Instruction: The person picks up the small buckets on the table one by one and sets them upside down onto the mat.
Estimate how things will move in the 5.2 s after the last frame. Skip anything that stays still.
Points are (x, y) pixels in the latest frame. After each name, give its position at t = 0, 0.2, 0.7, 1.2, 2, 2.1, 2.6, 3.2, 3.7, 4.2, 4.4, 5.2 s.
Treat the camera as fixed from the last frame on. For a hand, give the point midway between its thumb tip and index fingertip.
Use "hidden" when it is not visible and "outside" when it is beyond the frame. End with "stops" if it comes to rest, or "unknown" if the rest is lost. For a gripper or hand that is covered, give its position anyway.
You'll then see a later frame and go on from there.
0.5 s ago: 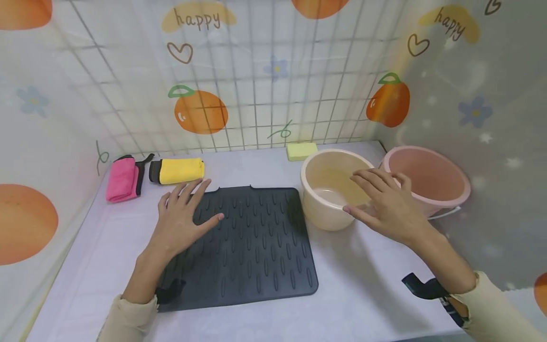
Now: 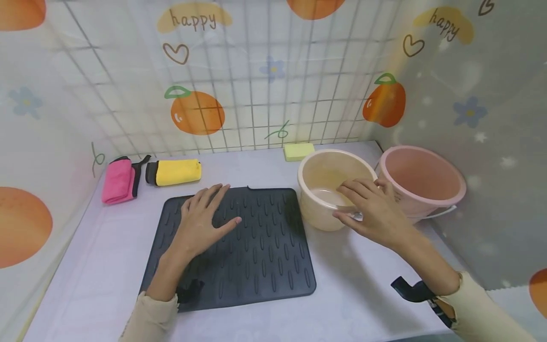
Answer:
cream plastic bucket: (334, 189) (334, 189) (338, 188) (333, 182) (321, 179) (318, 179) (313, 182) (264, 178) (227, 182) (191, 183) (178, 185) (113, 179)
left hand: (233, 202) (240, 202) (251, 203) unknown
right hand: (335, 202) (332, 204) (340, 203) (351, 193) (355, 185) (355, 186) (349, 192) (335, 206) (304, 231) (289, 255) (288, 261) (291, 268)

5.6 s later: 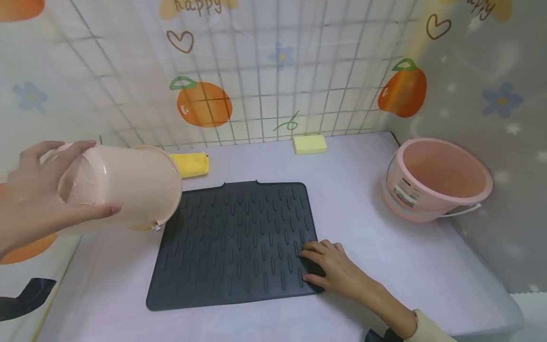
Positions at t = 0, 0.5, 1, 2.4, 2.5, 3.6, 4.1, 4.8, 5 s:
cream plastic bucket: (121, 187) (144, 196) (164, 202) (190, 203) stops
left hand: (103, 175) (134, 180) (162, 184) (206, 182) (210, 180) (268, 231) (278, 247) (284, 262) (285, 268)

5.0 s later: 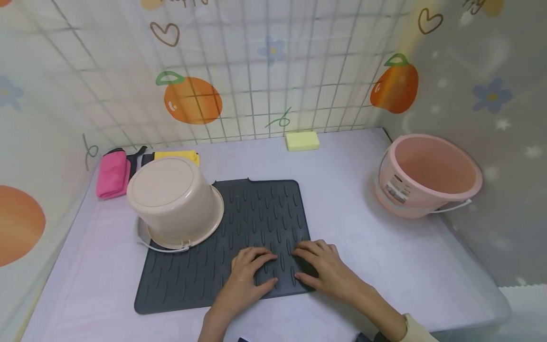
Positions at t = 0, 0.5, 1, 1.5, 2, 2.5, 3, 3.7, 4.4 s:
pink plastic bucket: (428, 176) (428, 176) (428, 176) (428, 176) (429, 177) (424, 172) (400, 169) (379, 176) (346, 189)
left hand: (276, 268) (276, 271) (276, 270) (277, 271) (276, 270) (276, 270) (276, 270) (278, 266) (299, 197)
right hand: (292, 265) (315, 225) (367, 177) (395, 171) (402, 179) (417, 174) (417, 163) (407, 159) (385, 166)

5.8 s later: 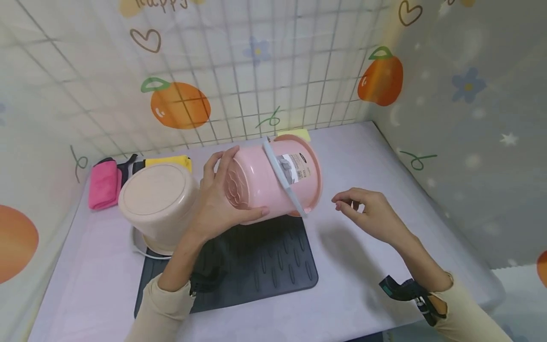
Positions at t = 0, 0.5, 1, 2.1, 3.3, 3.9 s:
pink plastic bucket: (272, 181) (264, 180) (261, 179) (258, 183) (253, 189) (254, 189)
left hand: (252, 179) (245, 178) (242, 171) (247, 168) (260, 168) (268, 167)
right hand: (333, 205) (310, 233) (290, 257) (283, 271) stops

